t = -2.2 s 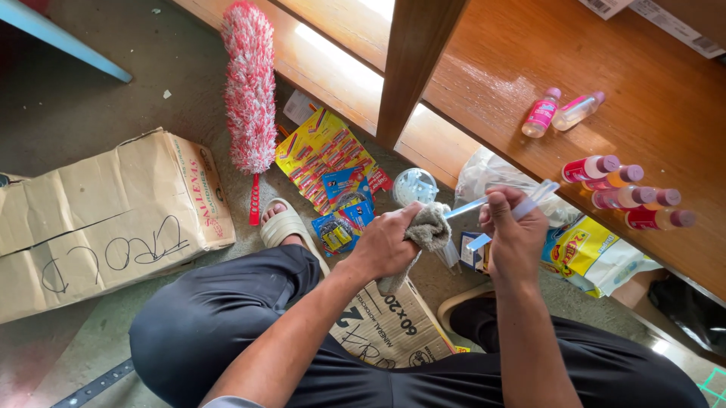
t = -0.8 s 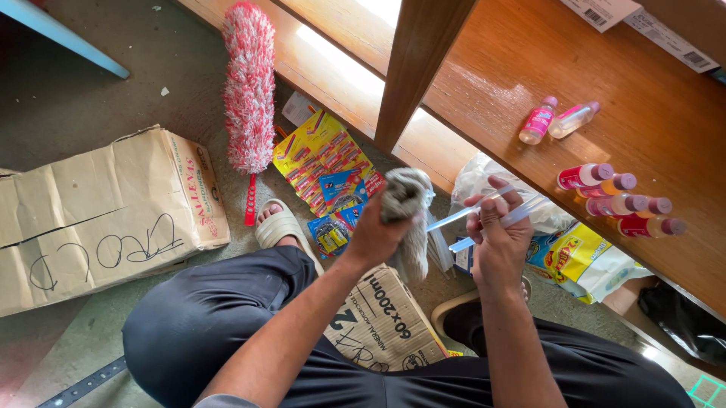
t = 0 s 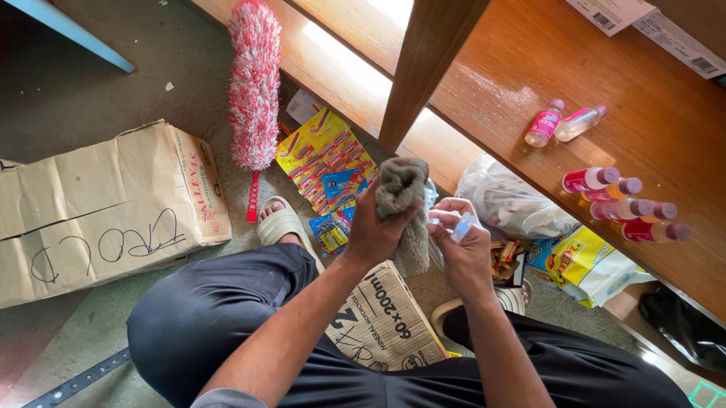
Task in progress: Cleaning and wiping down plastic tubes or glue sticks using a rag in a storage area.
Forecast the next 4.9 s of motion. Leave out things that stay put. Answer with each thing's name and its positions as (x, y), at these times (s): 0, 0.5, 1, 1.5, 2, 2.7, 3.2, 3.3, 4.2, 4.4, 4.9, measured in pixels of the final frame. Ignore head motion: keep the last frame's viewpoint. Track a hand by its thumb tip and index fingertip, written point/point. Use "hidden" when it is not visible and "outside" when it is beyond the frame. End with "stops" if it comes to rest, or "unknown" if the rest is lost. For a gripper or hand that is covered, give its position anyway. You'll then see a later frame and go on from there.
grey-brown cleaning rag: (403, 198) (432, 242) (395, 196) (379, 191) (435, 204) (423, 191) (408, 172) (409, 173) (420, 183) (415, 173) (416, 180)
translucent glue sticks: (461, 228) (502, 224) (521, 223) (495, 232) (477, 210) (464, 202) (483, 213) (483, 213) (476, 212) (472, 215) (454, 217)
left hand: (421, 201)/(412, 176) (431, 245)/(425, 230) (395, 180)/(403, 176) (377, 165)/(375, 153) (447, 217)/(439, 181) (439, 192)/(421, 162) (412, 171)/(402, 150) (413, 172)/(404, 151) (417, 181)/(408, 158) (418, 175)/(409, 151) (435, 183)/(422, 166)
right hand: (430, 224)/(425, 217) (483, 218)/(483, 209) (557, 211)/(557, 201) (486, 213)/(476, 211) (444, 209)/(440, 198) (441, 197)/(438, 191) (461, 193)/(458, 183) (463, 191)/(458, 182) (461, 191)/(457, 179) (481, 188)/(471, 184) (446, 204)/(450, 190)

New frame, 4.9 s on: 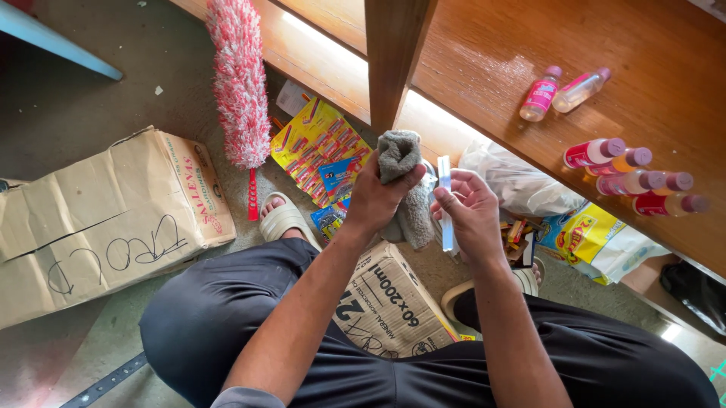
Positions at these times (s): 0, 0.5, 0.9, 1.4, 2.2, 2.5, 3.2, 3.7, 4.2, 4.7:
grey-brown cleaning rag: (403, 168) (406, 177) (408, 184) (418, 191) (403, 199) (382, 186) (429, 199) (416, 192) (435, 229) (427, 218)
translucent glue sticks: (446, 203) (437, 204) (429, 209) (436, 227) (442, 223) (448, 226) (450, 216) (458, 222) (507, 211) (508, 209)
left hand: (422, 170)/(409, 152) (420, 184)/(411, 154) (426, 198)/(413, 162) (435, 200)/(414, 171) (423, 203)/(410, 175) (405, 190)/(387, 153) (440, 202)/(426, 166) (438, 190)/(420, 163) (446, 249)/(433, 208) (448, 235)/(441, 196)
right hand: (437, 190)/(440, 175) (434, 195)/(438, 186) (426, 209)/(429, 204) (422, 205)/(417, 198) (414, 210)/(417, 197) (431, 203)/(418, 212) (444, 204)/(434, 194) (475, 198)/(463, 195) (542, 191)/(533, 182) (564, 192)/(554, 182)

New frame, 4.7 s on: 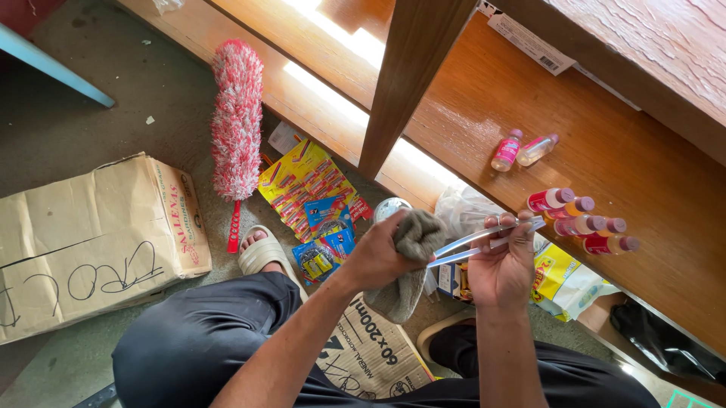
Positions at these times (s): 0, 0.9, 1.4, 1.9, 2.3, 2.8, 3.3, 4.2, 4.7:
grey-brown cleaning rag: (415, 244) (382, 213) (409, 222) (409, 221) (406, 212) (401, 207) (394, 202) (398, 185) (380, 188)
translucent glue sticks: (485, 240) (424, 242) (435, 241) (447, 250) (446, 237) (453, 225) (445, 239) (431, 240) (401, 217)
left hand: (434, 260)/(428, 225) (405, 206)/(388, 178) (420, 233)/(412, 203) (419, 230)/(408, 199) (420, 228)/(408, 186) (415, 211)/(404, 189) (399, 210)/(392, 186) (405, 195)/(395, 166) (388, 195)/(377, 169)
right hand: (532, 227)/(524, 218) (426, 247)/(420, 232) (433, 239)/(432, 232) (429, 238)/(427, 238) (429, 229)/(431, 218) (441, 216)/(436, 202) (433, 206)/(421, 197) (425, 206)/(415, 198) (399, 220)/(394, 201)

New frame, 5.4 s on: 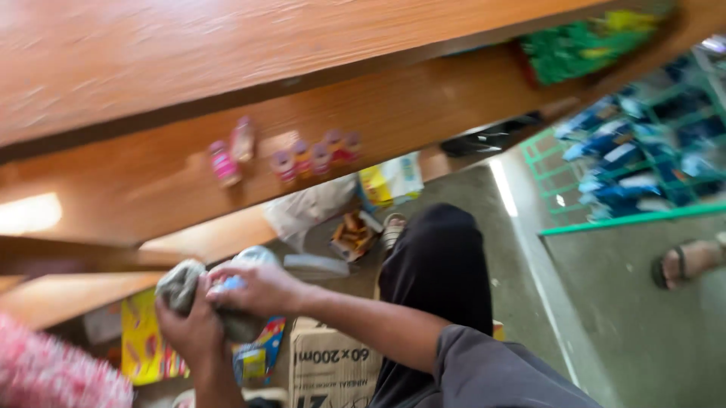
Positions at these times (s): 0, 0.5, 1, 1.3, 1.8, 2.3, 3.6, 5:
grey-brown cleaning rag: (186, 288) (251, 295) (247, 286) (251, 282) (223, 266) (227, 267) (239, 266) (258, 274)
translucent glue sticks: (231, 284) (271, 277) (307, 290) (298, 286) (282, 277) (267, 269) hidden (263, 229)
left hand: (202, 276)/(180, 276) (200, 281)/(238, 259) (230, 267)/(225, 259) (272, 278)/(237, 263) (213, 283)/(199, 268) (226, 269)/(229, 258) (255, 277)/(241, 256) (276, 288)/(264, 265)
right hand: (212, 300)/(210, 280) (238, 276)/(227, 277) (266, 242)/(252, 248) (262, 256)/(242, 257) (256, 277)/(246, 273) (253, 280)/(240, 274) (260, 266)/(247, 255) (268, 222)/(260, 226)

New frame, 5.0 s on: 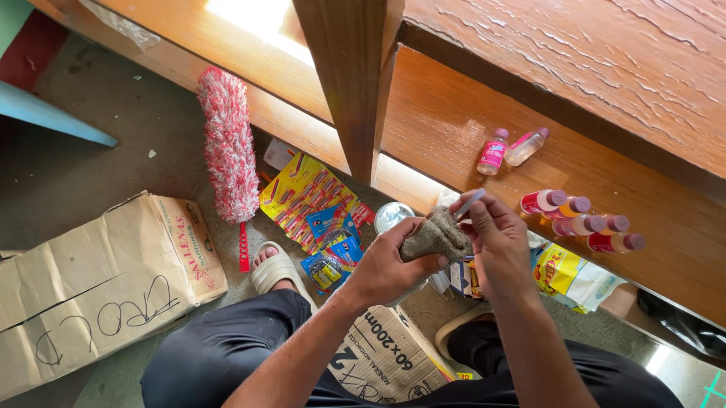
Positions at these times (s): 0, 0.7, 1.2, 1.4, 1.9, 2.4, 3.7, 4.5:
grey-brown cleaning rag: (436, 238) (395, 206) (437, 246) (434, 246) (400, 205) (390, 205) (385, 217) (428, 236)
translucent glue sticks: (467, 206) (495, 202) (474, 207) (483, 206) (455, 265) (418, 238) (452, 216) (470, 203)
left hand: (446, 264)/(441, 233) (412, 224)/(394, 203) (446, 268)/(440, 242) (444, 272)/(436, 243) (410, 214)/(400, 202) (405, 212)/(393, 206) (397, 205)/(397, 198) (438, 262)/(428, 230)
right hand: (477, 205)/(466, 201) (543, 196)/(537, 186) (487, 205)/(477, 196) (466, 213)/(453, 204) (449, 219)/(432, 216) (415, 237)/(402, 231) (463, 215)/(456, 200) (464, 216)/(460, 198)

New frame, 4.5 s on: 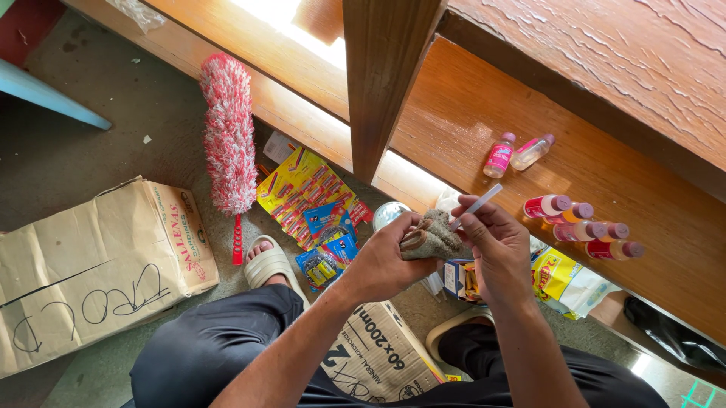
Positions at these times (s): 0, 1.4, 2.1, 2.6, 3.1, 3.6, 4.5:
grey-brown cleaning rag: (433, 237) (394, 183) (400, 188) (402, 187) (401, 184) (396, 179) (389, 170)
translucent glue sticks: (474, 207) (423, 205) hidden hidden hidden hidden hidden
left hand: (442, 263)/(433, 232) (409, 197)/(387, 174) (413, 201)/(393, 180) (414, 202)/(394, 177) (412, 200)/(392, 175) (406, 199)/(382, 170) (401, 190)/(379, 161)
right hand: (469, 219)/(465, 202) (425, 203)/(420, 196) (427, 205)/(427, 205) (440, 201)/(437, 209) (423, 209)/(421, 206) (401, 195)/(404, 178) (398, 186)/(385, 174)

